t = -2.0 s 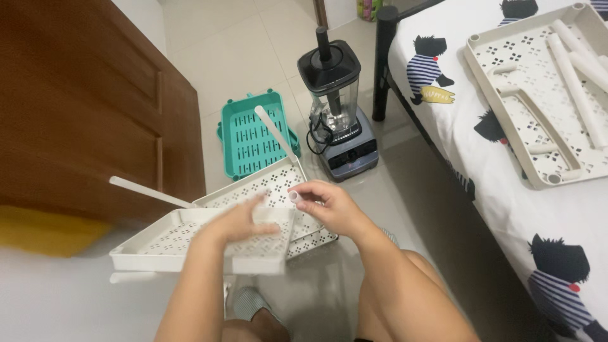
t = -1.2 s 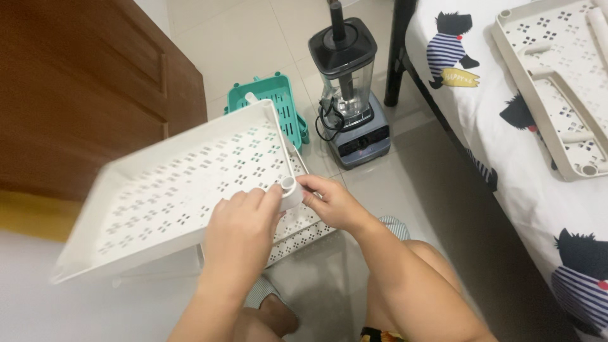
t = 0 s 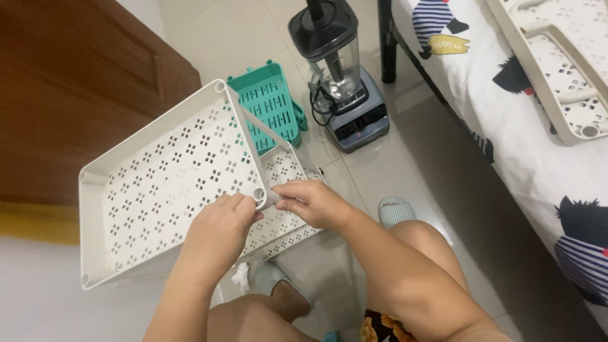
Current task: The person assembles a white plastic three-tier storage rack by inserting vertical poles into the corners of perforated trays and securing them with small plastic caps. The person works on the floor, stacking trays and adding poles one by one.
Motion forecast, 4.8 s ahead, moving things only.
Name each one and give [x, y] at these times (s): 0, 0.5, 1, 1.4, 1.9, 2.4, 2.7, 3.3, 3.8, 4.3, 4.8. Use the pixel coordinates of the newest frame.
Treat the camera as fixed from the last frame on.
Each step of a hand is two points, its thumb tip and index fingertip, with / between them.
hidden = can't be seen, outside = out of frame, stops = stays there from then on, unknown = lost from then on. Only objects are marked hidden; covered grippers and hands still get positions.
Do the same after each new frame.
white perforated tray: [169, 185] [178, 185] [173, 200] [186, 168] [190, 169] [179, 171] [175, 174] [177, 172] [172, 175] [167, 175] [172, 177]
white tiered rack frame with poles: [274, 214] [286, 199] [281, 220] [266, 217] [276, 222] [278, 223] [274, 222] stops
left hand: [259, 217]/[248, 216] [228, 273]/[235, 263] [223, 287]/[230, 272] [193, 280]/[190, 232] [258, 197]/[252, 186] [257, 194]/[252, 186] [256, 198]/[248, 198] [255, 197]/[245, 199] [245, 204]/[249, 161] [242, 199]/[244, 158] [245, 204]/[253, 161]
right hand: [277, 207]/[271, 194] [285, 245]/[276, 233] [265, 162]/[264, 138] [275, 168]/[272, 159] [277, 178]/[271, 168] [275, 182]/[273, 172] [277, 181]/[272, 173] [275, 184]/[271, 175] stops

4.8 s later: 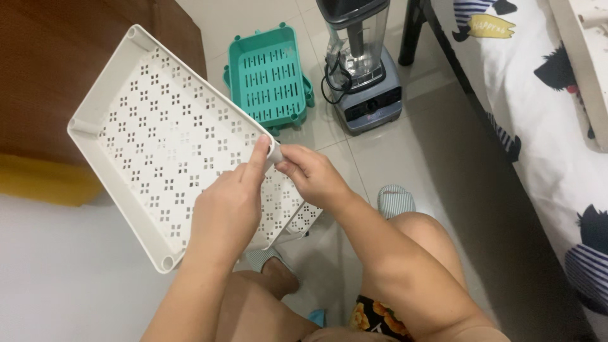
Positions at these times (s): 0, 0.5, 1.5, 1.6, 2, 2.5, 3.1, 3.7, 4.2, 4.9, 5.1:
white perforated tray: [169, 145] [184, 136] [197, 131] [197, 132] [226, 119] [262, 110] [239, 127] [232, 136] [241, 136] [184, 127] [196, 116]
white tiered rack frame with poles: [275, 204] [280, 197] [302, 167] [278, 188] [277, 190] [284, 198] [320, 164] [305, 173] [266, 197] [219, 227] [223, 217]
left hand: [251, 183]/[264, 135] [250, 202]/[238, 156] [289, 202]/[289, 169] [295, 208]/[289, 172] [176, 223]/[130, 197] [240, 237]/[215, 222] [259, 244]/[257, 234] [253, 252]/[250, 239] [264, 256]/[259, 243] [276, 208]/[271, 196] [262, 220]/[250, 205]
right hand: [279, 165]/[277, 150] [297, 146]/[294, 133] [293, 206]/[298, 195] [301, 205]/[302, 193] [336, 142]/[337, 123] [248, 228]/[230, 211] [219, 258]/[197, 246] [229, 253]/[202, 256] [236, 274]/[219, 259] [274, 190]/[262, 162] [292, 196]/[286, 170]

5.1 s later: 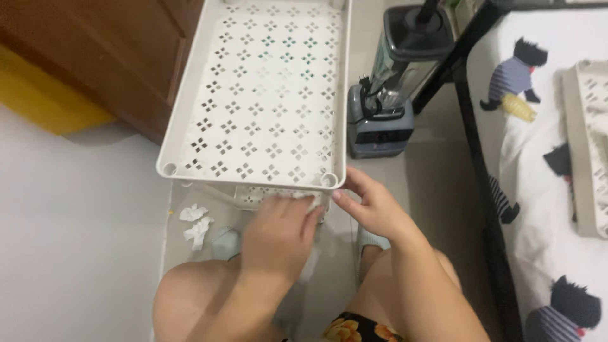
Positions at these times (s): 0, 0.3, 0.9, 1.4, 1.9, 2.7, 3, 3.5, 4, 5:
white perforated tray: [263, 85] [287, 87] [304, 98] [317, 106] [315, 105] [320, 86] [316, 87] [311, 93] [314, 97] [269, 100]
white tiered rack frame with poles: [266, 198] [342, 151] [346, 152] [353, 150] [356, 143] [342, 193] [337, 192] [350, 186] [354, 189] [339, 152]
left hand: [321, 211]/[313, 193] [354, 193]/[352, 167] [357, 179]/[360, 160] [372, 163]/[366, 150] [373, 167]/[370, 151] [278, 178]/[273, 140] [285, 201]/[288, 177] [299, 201]/[297, 179] [293, 208]/[301, 187] [339, 184]/[331, 188]
right hand: [336, 195]/[332, 168] [324, 203]/[319, 196] [327, 193]/[326, 186] [342, 180]/[338, 167] [341, 178]/[338, 170] [392, 158]/[398, 145] [335, 192]/[337, 182] [284, 202]/[280, 193] [290, 215]/[289, 194] [313, 197]/[296, 202]

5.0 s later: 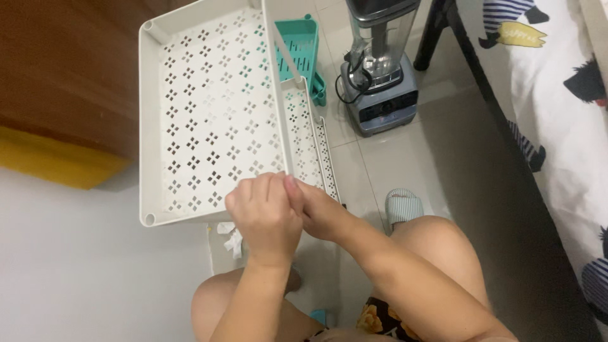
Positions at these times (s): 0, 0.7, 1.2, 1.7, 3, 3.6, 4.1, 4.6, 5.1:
white perforated tray: [211, 114] [179, 138] [191, 127] [205, 127] [231, 116] [228, 127] [220, 142] [222, 112] [222, 115]
white tiered rack frame with poles: [302, 143] [268, 174] [290, 170] [313, 163] [311, 179] [301, 168] [310, 182] [285, 184] [278, 188]
left hand: [290, 173]/[285, 179] [157, 239]/[154, 221] [263, 149]/[252, 145] [288, 145]/[285, 125] [308, 147]/[303, 157] [243, 244]/[236, 225] [284, 161]/[281, 148] [327, 148]/[321, 149] [331, 153]/[324, 147]
right hand: [284, 191]/[275, 198] [329, 160]/[333, 128] [324, 160]/[334, 120] [280, 209]/[274, 200] [313, 176]/[323, 175] [334, 172]/[335, 160] [333, 140]/[341, 114] [330, 153]/[330, 149] [333, 153]/[330, 147]

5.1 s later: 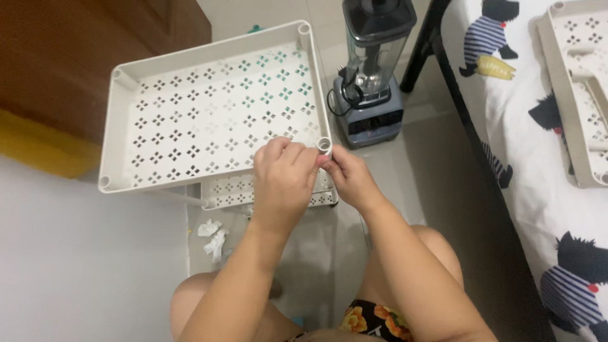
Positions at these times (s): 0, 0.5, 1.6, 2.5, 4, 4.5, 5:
white perforated tray: [217, 114] [220, 115] [203, 124] [215, 123] [205, 139] [191, 163] [189, 167]
white tiered rack frame with poles: [266, 190] [288, 189] [272, 191] [276, 186] [288, 206] stops
white perforated tray with spare parts: [581, 93] [581, 93] outside outside stops
white plastic pole: hidden hidden hidden hidden outside [454, 82] [371, 97]
left hand: [322, 159]/[316, 153] [283, 172]/[272, 151] [227, 188]/[214, 173] [222, 206]/[195, 177] [268, 183]/[265, 179] [267, 204]/[264, 203] [268, 206]/[262, 206]
right hand: [322, 160]/[320, 153] [329, 169]/[324, 158] [568, 157]/outside [589, 154]/outside [601, 85]/[573, 97] [361, 150]/[357, 146] [329, 169]/[338, 158]

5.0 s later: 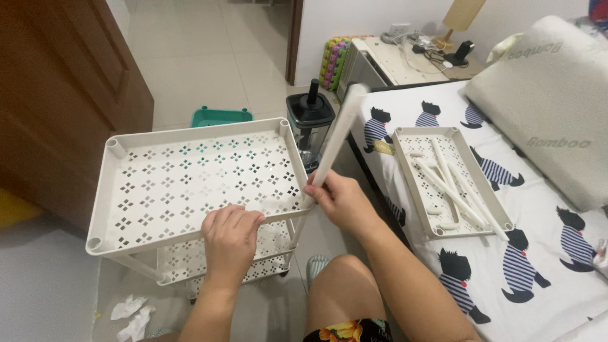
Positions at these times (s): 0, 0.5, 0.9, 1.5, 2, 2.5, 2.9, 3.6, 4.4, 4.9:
white perforated tray: [201, 185] [198, 187] [217, 190] [228, 182] [212, 174] [218, 175] [211, 173] [215, 169] [217, 181] [206, 193]
white tiered rack frame with poles: [242, 252] [242, 252] [254, 255] [256, 246] [240, 243] [245, 246] [243, 243] [244, 246] [240, 251] [230, 260]
white plastic pole: [335, 143] [332, 138] [331, 140] [341, 109] [341, 109] [341, 109] [341, 109] [341, 109] [342, 142] [331, 156]
white plastic pole: [449, 193] [449, 193] [449, 193] [452, 197] [448, 191] [494, 149] [296, 121] [131, 167] [51, 175] outside
left hand: [262, 216]/[258, 216] [263, 218]/[259, 218] [226, 238]/[216, 217] [230, 234]/[229, 224] [162, 240]/[129, 214] [170, 252]/[150, 231] [171, 245]/[116, 223] [162, 246]/[136, 223] [133, 246]/[126, 235] [92, 234]/[46, 217]
right hand: [308, 188]/[313, 182] [306, 187]/[308, 184] [326, 198]/[333, 183] [460, 215]/[466, 200] [460, 205]/[463, 199] [469, 166]/[478, 166] [230, 199]/[227, 175] [111, 236]/[119, 216] [283, 201]/[296, 188] [304, 207]/[304, 202]

